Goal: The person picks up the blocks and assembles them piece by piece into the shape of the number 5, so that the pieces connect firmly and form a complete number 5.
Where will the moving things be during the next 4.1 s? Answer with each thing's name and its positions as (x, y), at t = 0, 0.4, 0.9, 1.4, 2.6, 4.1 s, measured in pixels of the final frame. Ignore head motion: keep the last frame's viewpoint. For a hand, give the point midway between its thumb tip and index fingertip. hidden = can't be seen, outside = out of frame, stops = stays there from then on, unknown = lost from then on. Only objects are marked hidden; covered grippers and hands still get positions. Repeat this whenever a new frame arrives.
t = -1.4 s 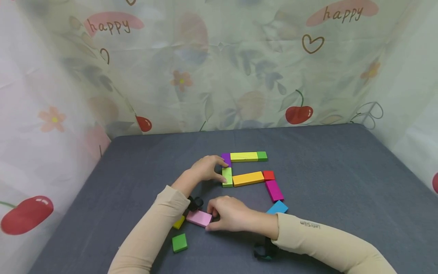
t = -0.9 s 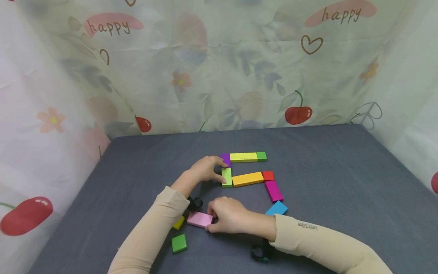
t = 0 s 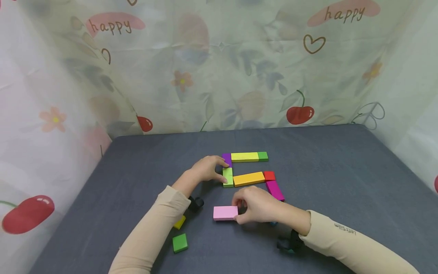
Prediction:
pink rectangular block: (225, 213) (238, 209) (245, 212) (251, 218) (255, 226) (256, 226)
right hand: (234, 212) (246, 208) (253, 210) (258, 215) (262, 223) (263, 223)

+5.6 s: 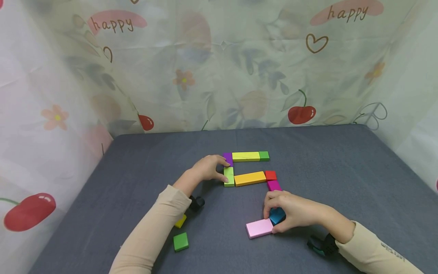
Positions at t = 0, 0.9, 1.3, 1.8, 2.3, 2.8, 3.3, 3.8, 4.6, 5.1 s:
green square block: (181, 242) (181, 242) (181, 242) (181, 242) (181, 242) (181, 242) (181, 242) (181, 242) (208, 227) (222, 224)
right hand: (266, 223) (268, 205) (274, 196) stops

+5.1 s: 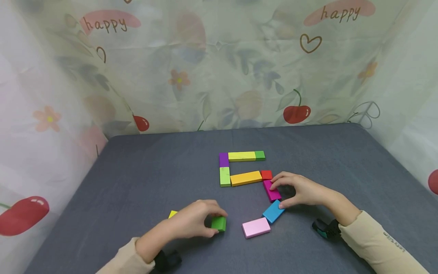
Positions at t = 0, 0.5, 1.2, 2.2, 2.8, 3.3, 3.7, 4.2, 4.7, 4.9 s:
green square block: (218, 224) (228, 226) (233, 228) stops
yellow square block: (174, 215) (174, 215) (174, 215) (174, 215) (174, 215) (174, 215) (174, 215) (175, 219) (178, 216) (183, 214)
left hand: (223, 221) (233, 224) (238, 226) (238, 229) (238, 228) (221, 220) (196, 213) (179, 218) (182, 216) (187, 213)

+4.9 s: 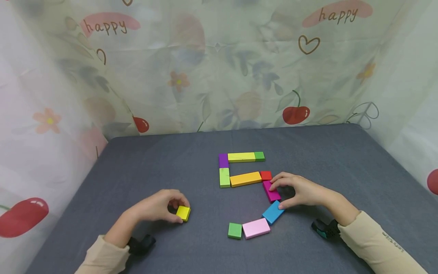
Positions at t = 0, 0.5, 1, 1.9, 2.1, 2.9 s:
yellow square block: (183, 214) (201, 216) (213, 221) (222, 225) stops
left hand: (187, 214) (205, 215) (217, 220) (225, 225) stops

